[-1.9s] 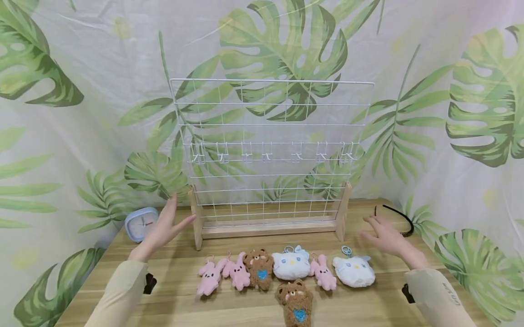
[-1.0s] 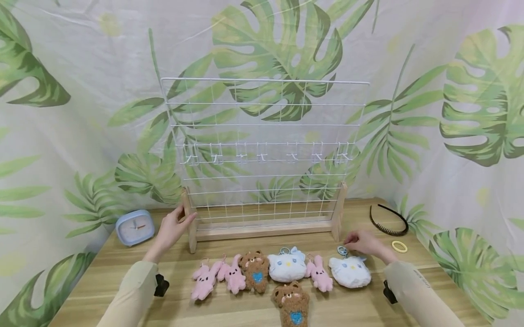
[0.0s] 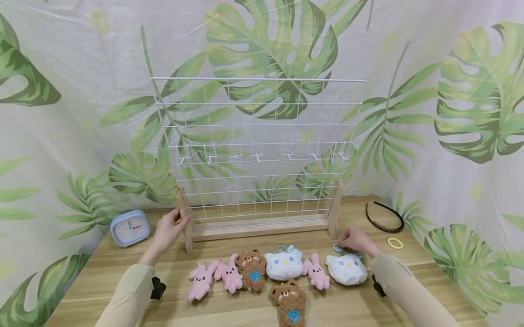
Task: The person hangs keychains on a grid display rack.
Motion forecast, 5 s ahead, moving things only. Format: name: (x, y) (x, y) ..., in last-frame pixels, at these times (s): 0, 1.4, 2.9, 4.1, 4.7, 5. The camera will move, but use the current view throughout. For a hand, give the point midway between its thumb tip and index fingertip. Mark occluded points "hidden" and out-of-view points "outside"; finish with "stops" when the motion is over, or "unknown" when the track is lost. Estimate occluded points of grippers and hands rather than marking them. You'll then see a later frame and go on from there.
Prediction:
white cat plush keychain: (347, 269) (349, 269) (345, 225) (341, 187) (336, 187) (331, 183)
right hand: (329, 246) (338, 239) (342, 197) (338, 156) stops

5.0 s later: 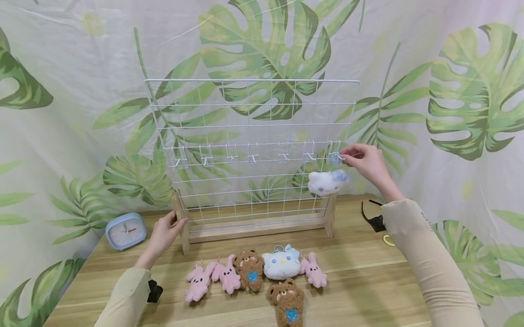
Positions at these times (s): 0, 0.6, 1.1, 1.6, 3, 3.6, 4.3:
pink bunny plush keychain: (314, 272) (314, 272) (314, 272) (314, 272) (314, 272) (310, 243) (308, 207)
right hand: (330, 156) (339, 167) (314, 222) (297, 245) (305, 236) (307, 220) (305, 183)

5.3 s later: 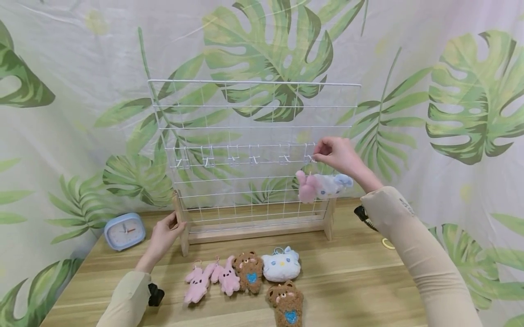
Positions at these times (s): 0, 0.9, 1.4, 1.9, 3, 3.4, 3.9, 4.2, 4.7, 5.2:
right hand: (304, 156) (309, 158) (289, 213) (275, 238) (267, 249) (268, 248) (270, 247) (270, 247) (269, 243) (272, 235)

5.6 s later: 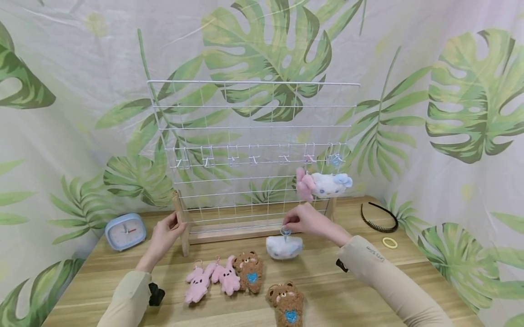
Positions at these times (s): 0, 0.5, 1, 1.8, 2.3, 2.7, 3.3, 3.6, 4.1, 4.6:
white cat plush keychain: (284, 247) (287, 225) (288, 201) (288, 186) stops
right hand: (275, 226) (278, 199) (280, 170) (279, 158) (280, 156) (284, 171) (251, 236) (240, 245) (236, 253) (238, 249)

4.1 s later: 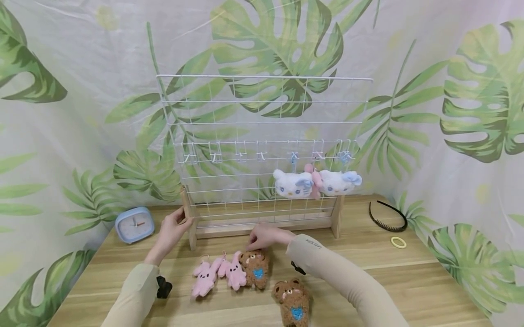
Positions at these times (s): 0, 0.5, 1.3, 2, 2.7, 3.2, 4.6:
brown bear plush keychain: (255, 269) (257, 268) (260, 252) (263, 225) (265, 194) (265, 189) (262, 187)
right hand: (242, 249) (244, 245) (253, 228) (257, 194) (257, 162) (256, 158) (233, 232)

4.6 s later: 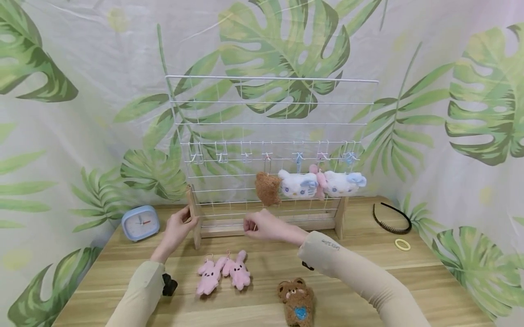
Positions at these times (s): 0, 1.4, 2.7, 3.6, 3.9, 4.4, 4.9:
pink bunny plush keychain: (238, 271) (238, 273) (237, 274) (241, 270) (243, 256) (244, 235) (244, 208)
right hand: (238, 231) (225, 251) (228, 246) (234, 232) (237, 225) (238, 202) (236, 176)

